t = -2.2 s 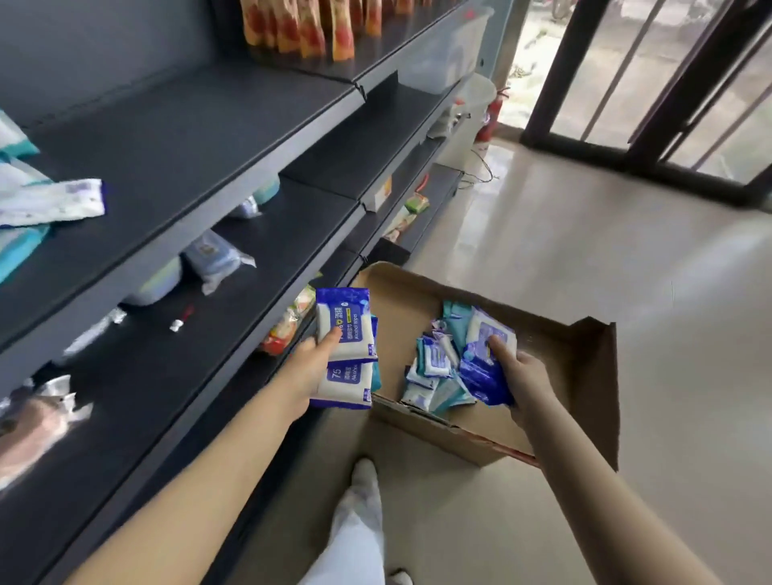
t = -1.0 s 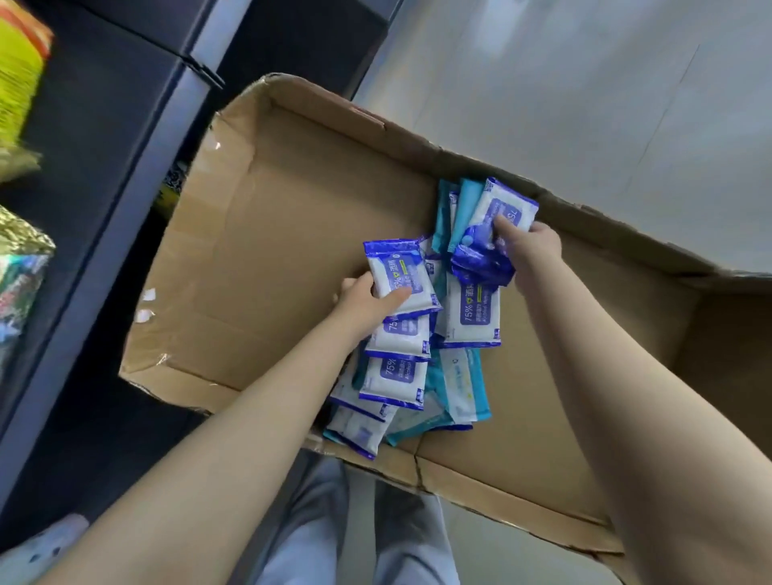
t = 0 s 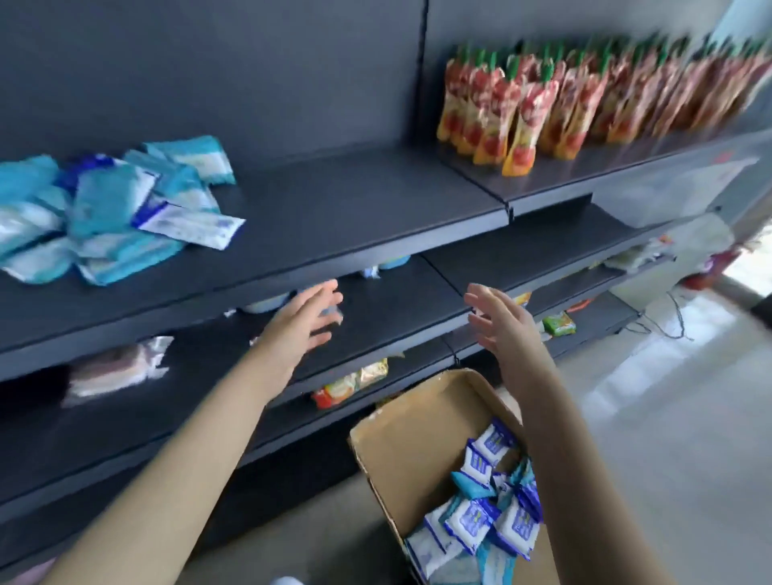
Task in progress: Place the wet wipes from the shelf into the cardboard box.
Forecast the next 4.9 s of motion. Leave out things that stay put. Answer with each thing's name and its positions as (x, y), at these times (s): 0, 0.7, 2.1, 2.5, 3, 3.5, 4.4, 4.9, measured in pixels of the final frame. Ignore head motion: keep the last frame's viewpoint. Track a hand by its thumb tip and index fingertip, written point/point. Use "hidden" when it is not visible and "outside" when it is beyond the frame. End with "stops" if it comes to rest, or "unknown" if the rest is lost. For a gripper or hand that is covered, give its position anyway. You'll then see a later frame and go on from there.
bunch of teal wipe packs: (24, 223) (24, 223) (1, 223) outside outside outside outside (23, 313)
bunch of teal and blue wipe packs: (106, 197) (106, 197) (110, 179) (36, 170) outside outside outside (260, 344)
left hand: (327, 286)/(338, 283) outside (1, 212)/outside outside outside outside outside (83, 283)/(122, 278)
right hand: (477, 287)/(466, 285) (124, 198)/(149, 203) (101, 184)/(119, 166) (9, 158)/(40, 168) outside outside outside (250, 335)/(267, 327)

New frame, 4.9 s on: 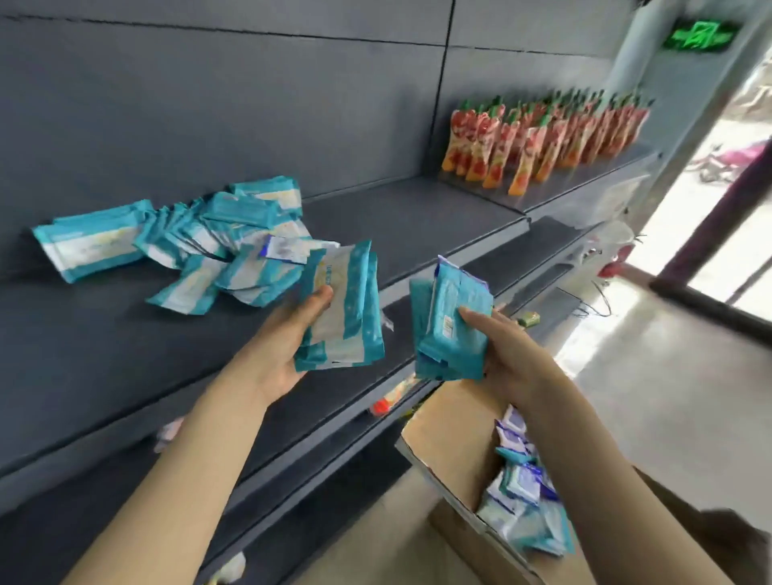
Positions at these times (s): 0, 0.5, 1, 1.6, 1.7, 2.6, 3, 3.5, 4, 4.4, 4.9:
bunch of teal wipe packs: (340, 306) (477, 418) (491, 465) (463, 486) (463, 479) (463, 461) stops
bunch of teal and blue wipe packs: (454, 321) (612, 437) (580, 446) (535, 440) (519, 425) stops
bunch of teal wipe packs: (247, 207) (247, 207) (247, 207) (247, 207) (247, 207) (247, 207) (247, 207) (247, 207) (237, 208) (262, 187) (266, 196)
left hand: (328, 289)/(339, 285) (510, 396)/(498, 391) (513, 419)/(507, 426) (477, 456)/(470, 457) (477, 449)/(467, 451) (391, 299)/(381, 297) (165, 310)/(171, 305) (150, 234)/(137, 230) (181, 214)/(143, 220) (164, 222)/(132, 210) (167, 213)/(144, 222)
right hand: (456, 312)/(448, 309) (619, 420)/(612, 426) (582, 437)/(584, 446) (544, 443)/(544, 450) (551, 440)/(549, 445) (518, 269)/(498, 273) (376, 241)/(357, 248) (296, 203)/(295, 211) (251, 214)/(263, 197) (283, 197)/(287, 169) (273, 203)/(291, 183)

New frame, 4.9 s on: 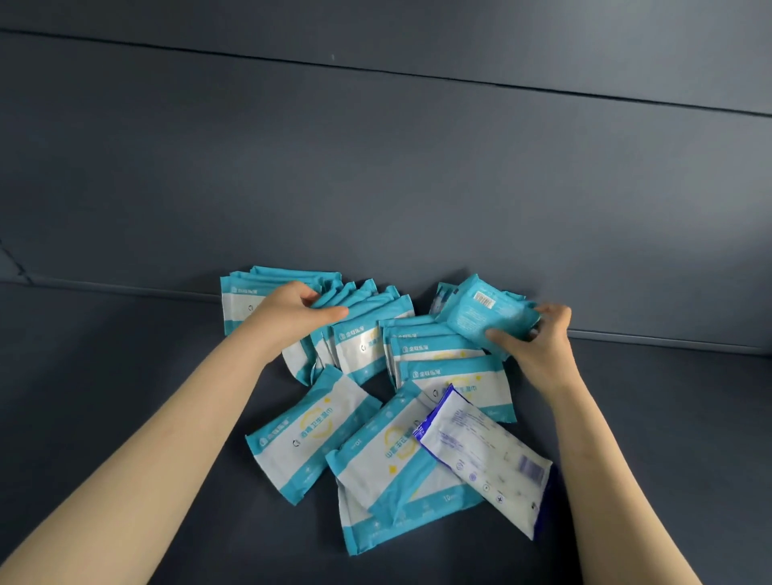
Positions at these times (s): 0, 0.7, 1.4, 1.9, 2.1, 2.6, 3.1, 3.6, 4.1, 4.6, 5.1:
bunch of teal wipe packs: (350, 328) (307, 308) (165, 382) outside outside outside outside outside stops
bunch of teal wipe packs: (485, 314) (511, 287) (425, 509) hidden hidden outside outside outside stops
left hand: (351, 307)/(327, 302) (287, 287)/(285, 290) (153, 398)/(198, 382) outside outside outside outside outside outside outside (77, 500)/(107, 469)
right hand: (489, 331)/(531, 311) (509, 306)/(524, 283) (394, 540)/(427, 476) unknown

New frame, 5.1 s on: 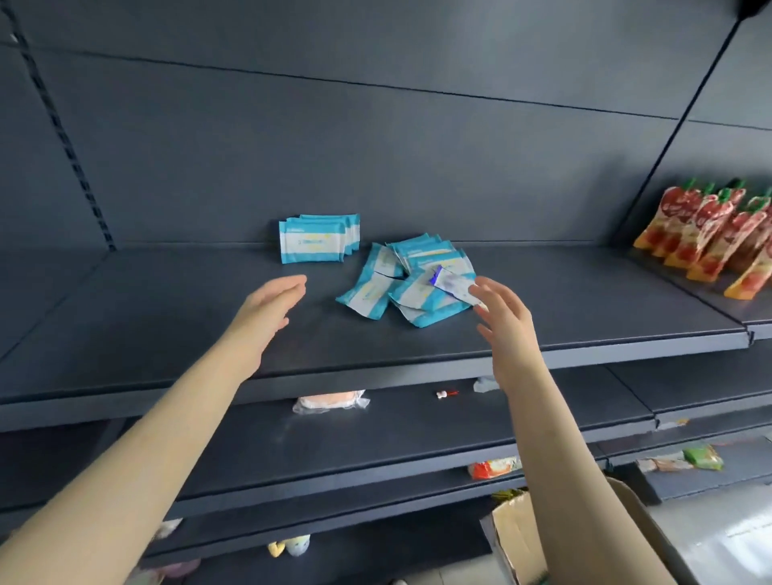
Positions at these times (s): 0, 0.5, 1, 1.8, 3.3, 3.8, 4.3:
bunch of teal wipe packs: (318, 238) (318, 238) (323, 248) (309, 230) outside outside outside
bunch of teal and white wipe packs: (434, 259) (434, 259) (422, 255) (431, 234) outside outside outside
blue and white alcohol wipe pack: (458, 286) (455, 276) (436, 266) (436, 226) outside outside outside
left hand: (303, 284)/(308, 274) (328, 243)/(320, 212) (325, 243)/(319, 220) (314, 213)/(294, 216) (643, 564)/outside (609, 577)/(597, 579) (618, 584)/(588, 568)
right hand: (473, 288)/(470, 279) (450, 283)/(457, 262) (424, 273)/(422, 235) (425, 208)/(423, 238) outside outside outside

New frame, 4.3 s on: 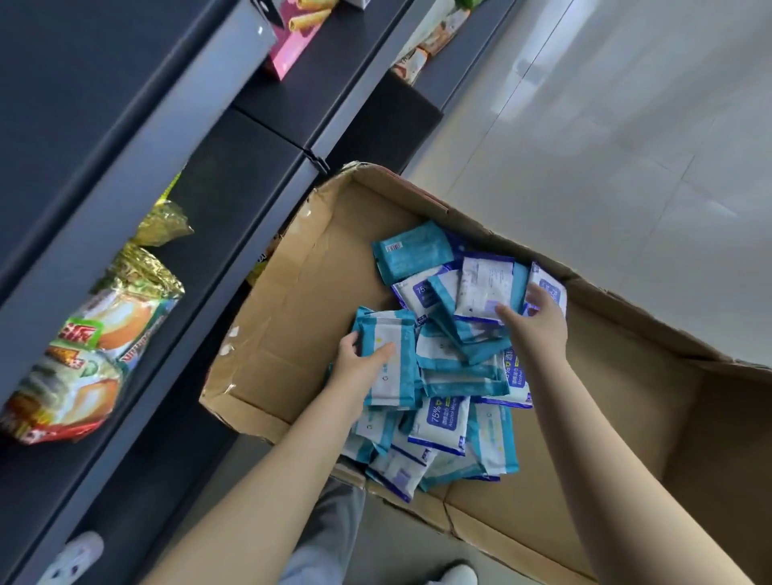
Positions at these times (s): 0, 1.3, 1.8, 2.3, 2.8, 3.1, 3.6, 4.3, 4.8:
bunch of teal wipe packs: (388, 357) hidden hidden hidden hidden hidden hidden hidden (340, 266)

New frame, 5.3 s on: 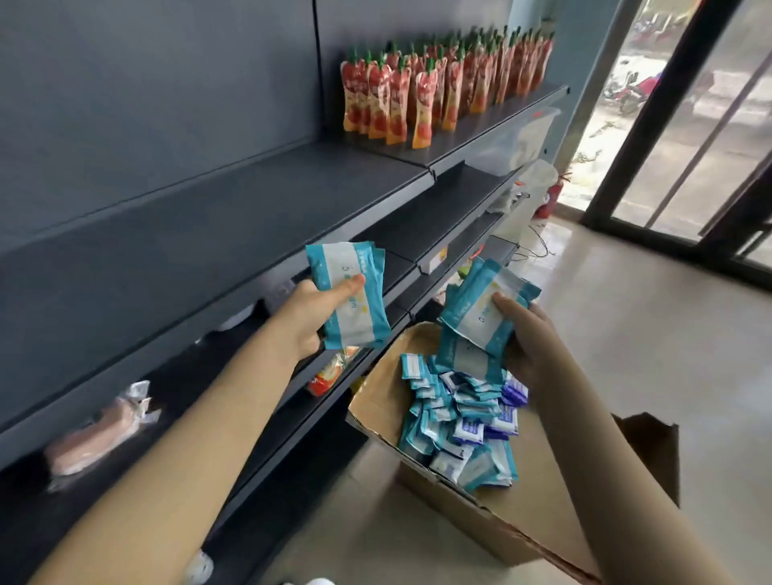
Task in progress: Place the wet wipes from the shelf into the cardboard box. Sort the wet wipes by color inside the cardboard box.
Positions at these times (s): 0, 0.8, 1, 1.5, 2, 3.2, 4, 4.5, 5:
blue and white alcohol wipe pack: (514, 388) (514, 388) (514, 388) (514, 388) (515, 389) (589, 427) (609, 454) (615, 445) (606, 434)
bunch of teal wipe packs: (349, 293) (424, 377) (424, 387) (434, 383) hidden (455, 393) stops
bunch of teal wipe packs: (486, 316) (500, 389) (485, 383) (478, 381) stops
blue and white alcohol wipe pack: hidden (474, 359) (474, 359) (474, 359) (480, 364) (544, 394) (573, 435) (588, 429) (583, 423)
left hand: (362, 278)/(361, 282) (432, 364)/(426, 366) (433, 375)/(425, 377) (436, 354)/(420, 353) (484, 357)/(468, 356) (542, 395)/(540, 390) (561, 439)/(556, 434) (574, 434)/(566, 424) (505, 386)/(502, 380)
right hand: (491, 301)/(488, 296) (502, 372)/(507, 372) (485, 370)/(489, 369) (495, 365)/(499, 368) (517, 388)/(523, 398) (598, 430)/(599, 432) (617, 460)/(623, 464) (618, 453)/(629, 453) (558, 424)/(559, 423)

